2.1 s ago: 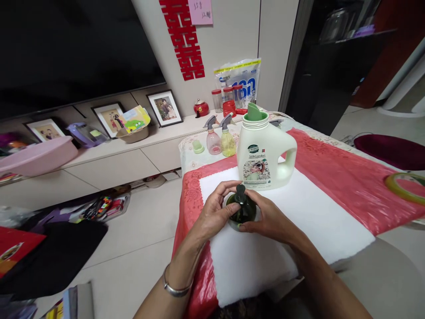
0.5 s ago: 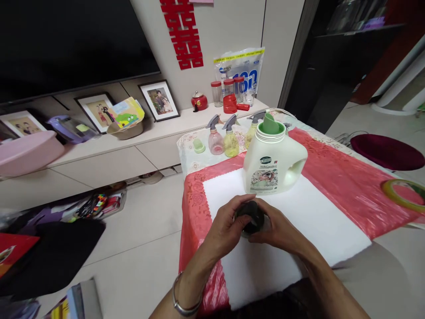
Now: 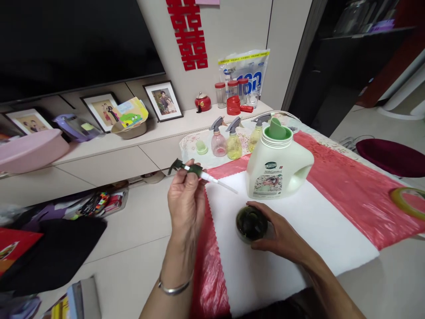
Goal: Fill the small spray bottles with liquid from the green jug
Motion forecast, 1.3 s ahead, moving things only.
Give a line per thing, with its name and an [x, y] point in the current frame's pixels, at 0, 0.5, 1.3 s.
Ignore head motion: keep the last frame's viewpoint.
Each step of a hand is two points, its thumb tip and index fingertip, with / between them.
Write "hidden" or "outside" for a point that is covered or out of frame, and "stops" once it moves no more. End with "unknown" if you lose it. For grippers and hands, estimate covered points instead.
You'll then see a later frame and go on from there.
black pump head with white tube: [194, 170] [211, 181] [214, 176]
left hand: [199, 172]/[193, 165] [216, 178]/[212, 180] [258, 235]/[243, 197]
right hand: [254, 244]/[249, 203] [253, 243]/[250, 203] [286, 221]/[284, 204]

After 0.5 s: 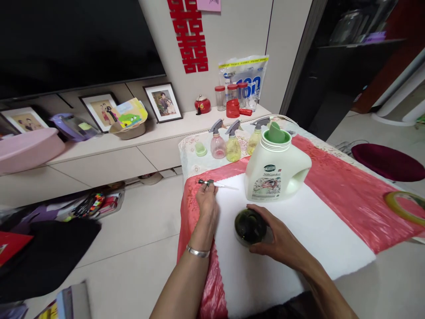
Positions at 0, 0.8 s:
left hand: [214, 180]/[211, 182] [256, 238]/[242, 199]
right hand: [252, 246]/[248, 206] [285, 223]/[283, 207]

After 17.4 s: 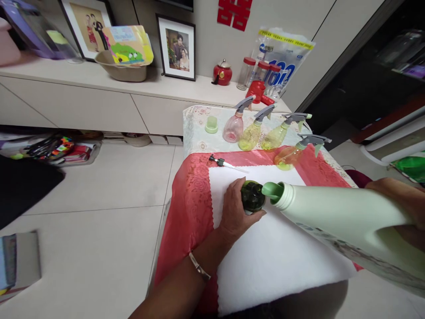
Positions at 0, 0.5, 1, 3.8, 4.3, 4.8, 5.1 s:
dark green round bottle: [252, 197] [254, 198] [259, 205] stops
black pump head with white tube: [221, 162] [221, 162] [221, 162] [310, 271] [325, 281] [350, 207] [295, 186]
large pale green jug: hidden hidden [365, 193] [355, 203] stops
left hand: [262, 211]/[245, 179] [251, 202]/[240, 178] [231, 184]/[228, 176] [306, 272]/[293, 246] [321, 271]/[323, 257] [269, 230]/[260, 219] [254, 208]/[249, 197]

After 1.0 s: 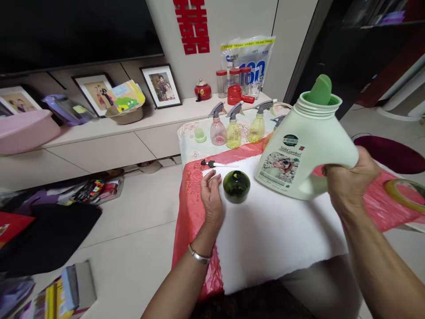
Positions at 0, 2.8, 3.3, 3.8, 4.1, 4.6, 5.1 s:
black pump head with white tube: [211, 164] [252, 218] [268, 224] [272, 161] [245, 160] [239, 170] [238, 170]
large pale green jug: [302, 149] [291, 159] stops
left hand: [215, 178]/[214, 172] [248, 219]/[251, 208] [262, 217]/[274, 209] [235, 202]/[230, 196] [227, 190]/[223, 182] [238, 181]/[233, 171] [236, 182]/[234, 172]

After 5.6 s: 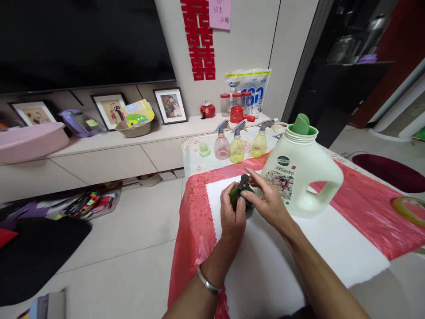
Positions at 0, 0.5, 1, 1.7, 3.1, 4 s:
dark green round bottle: [242, 199] [242, 198] [241, 199] [240, 199] [250, 196] [261, 212]
black pump head with white tube: [244, 183] [243, 181] [244, 179] [245, 180] [268, 166] [261, 179]
left hand: [241, 197]/[234, 184] [242, 199]/[233, 184] [244, 200]/[233, 184] [245, 201]/[234, 184] [246, 207]/[245, 183] [231, 209]/[255, 211]
right hand: [244, 190]/[243, 168] [242, 192]/[248, 162] [242, 192]/[251, 161] [243, 192]/[251, 162] [259, 179]/[269, 145] [255, 246]/[275, 172]

